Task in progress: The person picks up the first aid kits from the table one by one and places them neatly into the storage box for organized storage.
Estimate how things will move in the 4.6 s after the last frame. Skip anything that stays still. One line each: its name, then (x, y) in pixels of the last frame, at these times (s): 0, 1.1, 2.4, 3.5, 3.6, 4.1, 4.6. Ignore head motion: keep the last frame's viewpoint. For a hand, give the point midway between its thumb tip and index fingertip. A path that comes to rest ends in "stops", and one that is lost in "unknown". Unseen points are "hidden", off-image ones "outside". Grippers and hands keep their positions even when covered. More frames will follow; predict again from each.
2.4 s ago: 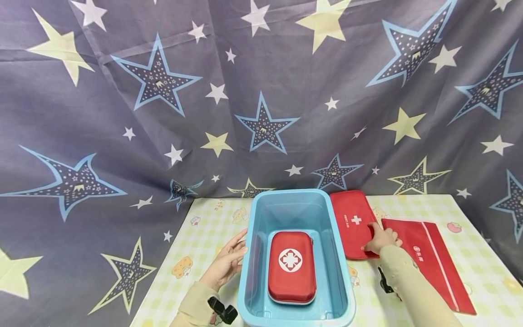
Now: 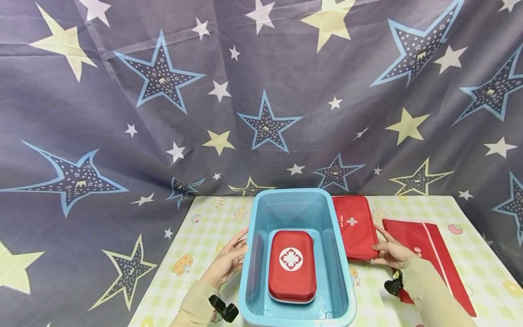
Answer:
red soft first aid bag with white cross: (353, 227) (355, 226) (360, 217) (362, 215) (362, 215) (363, 213) hidden
right hand: (365, 234) (368, 232) (374, 225) (378, 226) stops

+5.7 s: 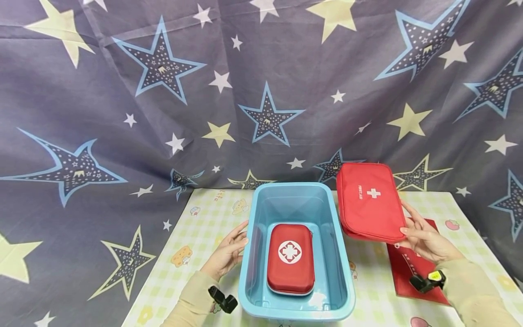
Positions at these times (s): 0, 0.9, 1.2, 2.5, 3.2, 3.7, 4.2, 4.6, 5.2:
red soft first aid bag with white cross: (371, 201) (363, 198) (359, 198) (333, 188) (319, 187) (308, 184) (297, 190) (290, 202) (287, 217)
right hand: (391, 213) (384, 209) (381, 208) (354, 200) (341, 197) (329, 195) (318, 201) (311, 210) (308, 220)

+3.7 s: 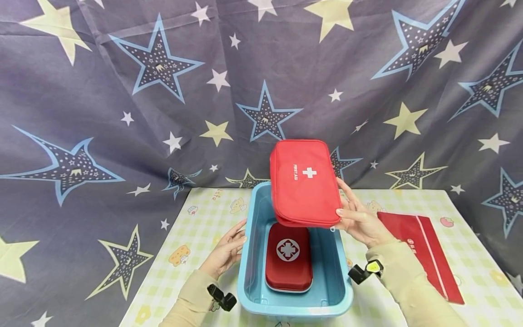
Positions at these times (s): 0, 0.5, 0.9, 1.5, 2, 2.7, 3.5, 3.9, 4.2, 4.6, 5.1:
red soft first aid bag with white cross: (306, 182) (295, 188) (288, 200) (286, 215) (286, 219) (287, 223) (289, 225) (285, 227) (285, 232) (283, 236) (282, 238)
right hand: (327, 193) (315, 199) (309, 208) (306, 217) (305, 220) (306, 223) (306, 223) (301, 224) (299, 226) (295, 228) (294, 229)

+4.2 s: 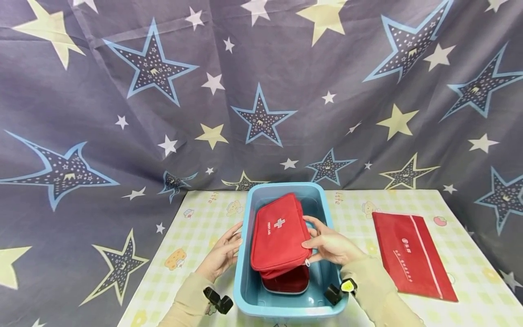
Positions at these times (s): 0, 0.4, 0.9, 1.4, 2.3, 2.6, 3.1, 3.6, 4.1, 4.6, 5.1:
red soft first aid bag with white cross: (280, 233) (278, 238) (278, 240) (279, 241) (282, 247) (283, 248) (283, 248) (287, 252) stops
right hand: (295, 227) (291, 229) (290, 230) (289, 233) (290, 238) (290, 237) (292, 234) (291, 226) (296, 220) (308, 221) (320, 221)

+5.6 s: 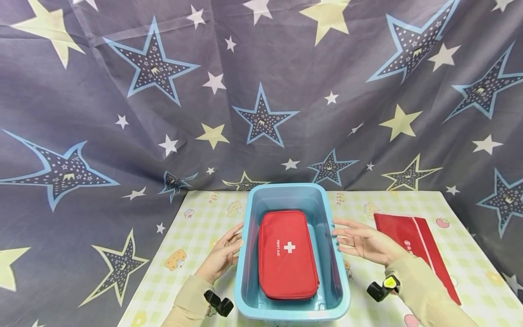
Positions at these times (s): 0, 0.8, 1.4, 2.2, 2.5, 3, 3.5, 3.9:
right hand: (332, 225) (344, 229) (350, 228) (374, 229) (381, 232) (390, 237) (398, 242) (411, 247)

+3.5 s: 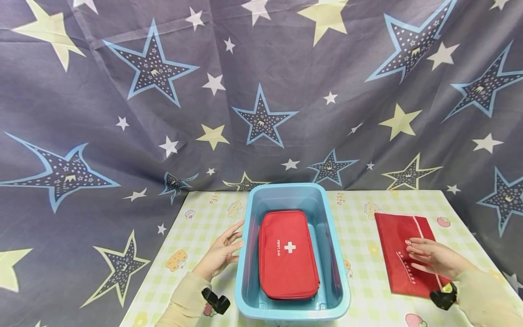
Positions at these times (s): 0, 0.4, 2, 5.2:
right hand: (398, 242) (412, 246) unknown

